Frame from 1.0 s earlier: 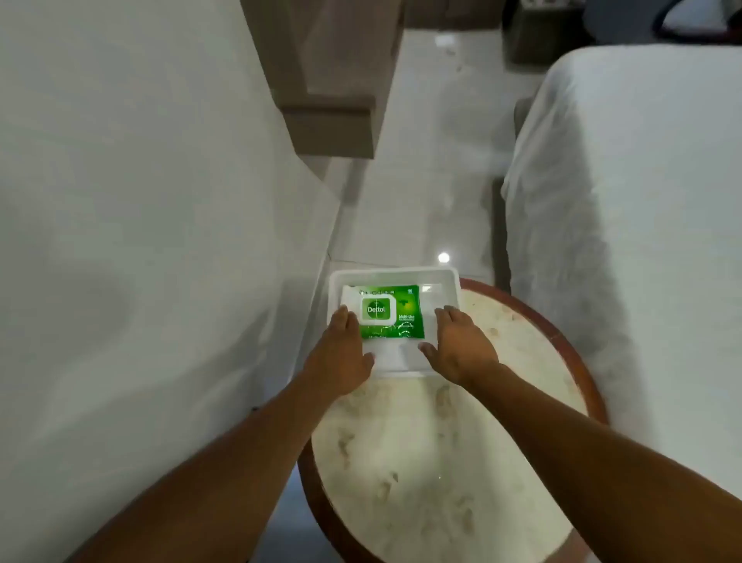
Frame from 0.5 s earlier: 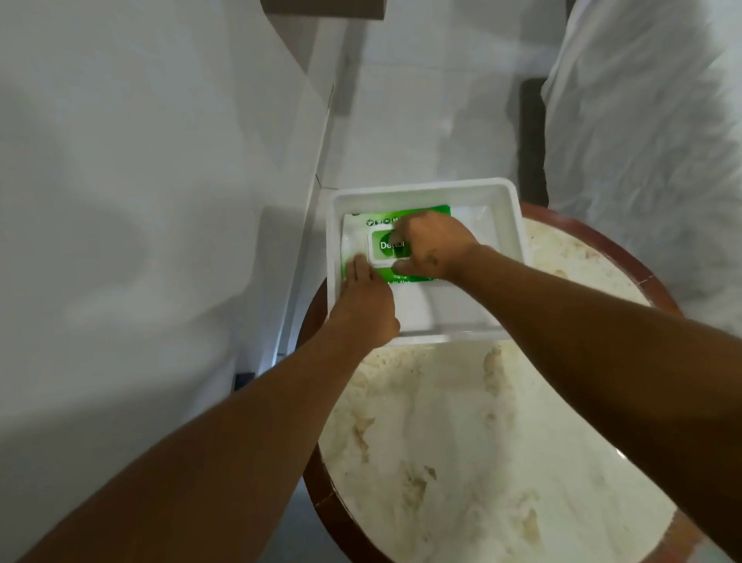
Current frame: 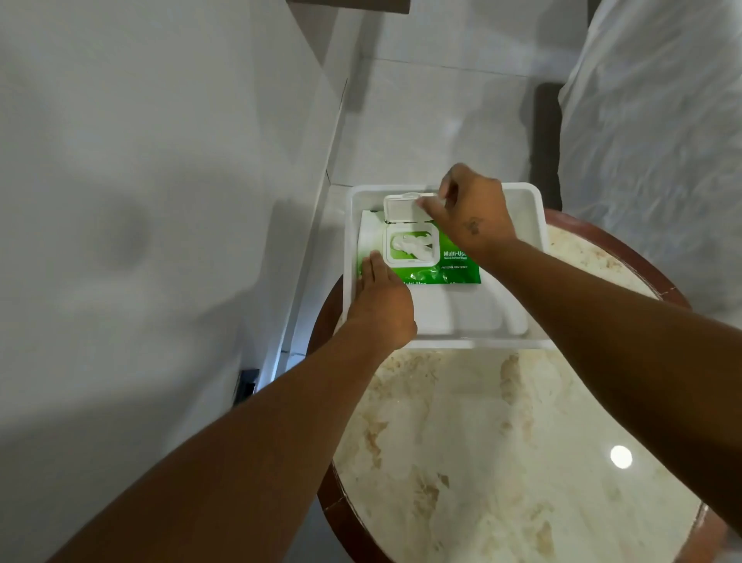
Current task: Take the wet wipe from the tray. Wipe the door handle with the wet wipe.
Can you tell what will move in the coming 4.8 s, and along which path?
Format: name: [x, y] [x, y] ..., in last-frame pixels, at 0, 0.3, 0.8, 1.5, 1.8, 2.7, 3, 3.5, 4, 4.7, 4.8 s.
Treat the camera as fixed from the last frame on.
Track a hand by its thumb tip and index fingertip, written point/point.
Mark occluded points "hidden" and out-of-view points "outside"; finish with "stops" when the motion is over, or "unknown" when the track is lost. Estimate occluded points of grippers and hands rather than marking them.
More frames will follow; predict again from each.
white wet wipe: [414, 246] [408, 246] [405, 237] [429, 294] [427, 307] hidden hidden hidden hidden hidden hidden
green Dettol wipes pack: [419, 248] [403, 238] [406, 238] [407, 243] [416, 254] outside stops
left hand: [397, 319]/[374, 259] [398, 315]/[366, 253] [395, 313]/[370, 252] [396, 309]/[370, 252] [385, 309]/[373, 257] unknown
right hand: [419, 200]/[439, 203] [408, 256]/[419, 235] [416, 235]/[421, 237] [435, 290]/[446, 286] [436, 301]/[453, 295] unknown

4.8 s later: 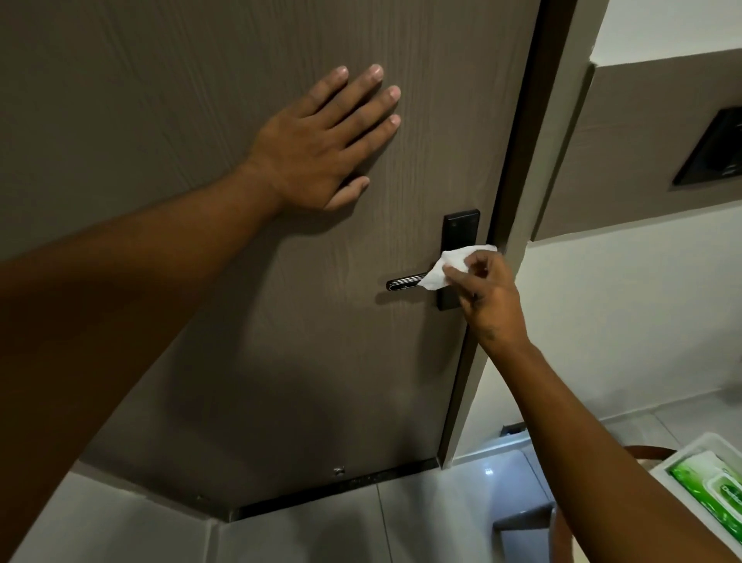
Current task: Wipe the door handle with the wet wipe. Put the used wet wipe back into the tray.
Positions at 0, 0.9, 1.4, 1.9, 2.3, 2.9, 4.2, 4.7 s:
white wet wipe: [450, 266] [409, 287] [388, 295] [417, 286] [376, 294] [474, 268] [538, 287] outside
left hand: [369, 169]/[391, 97] [369, 168]/[391, 99] [369, 168]/[392, 96] [368, 167]/[392, 97] [367, 167]/[393, 96] [366, 171]/[391, 100] [401, 185]/[422, 113] outside
right hand: [447, 282]/[456, 266] [417, 288]/[402, 276] [397, 296]/[381, 276] [419, 285]/[420, 276] [394, 298]/[375, 282] [473, 279]/[474, 269] [548, 287]/[552, 278] outside

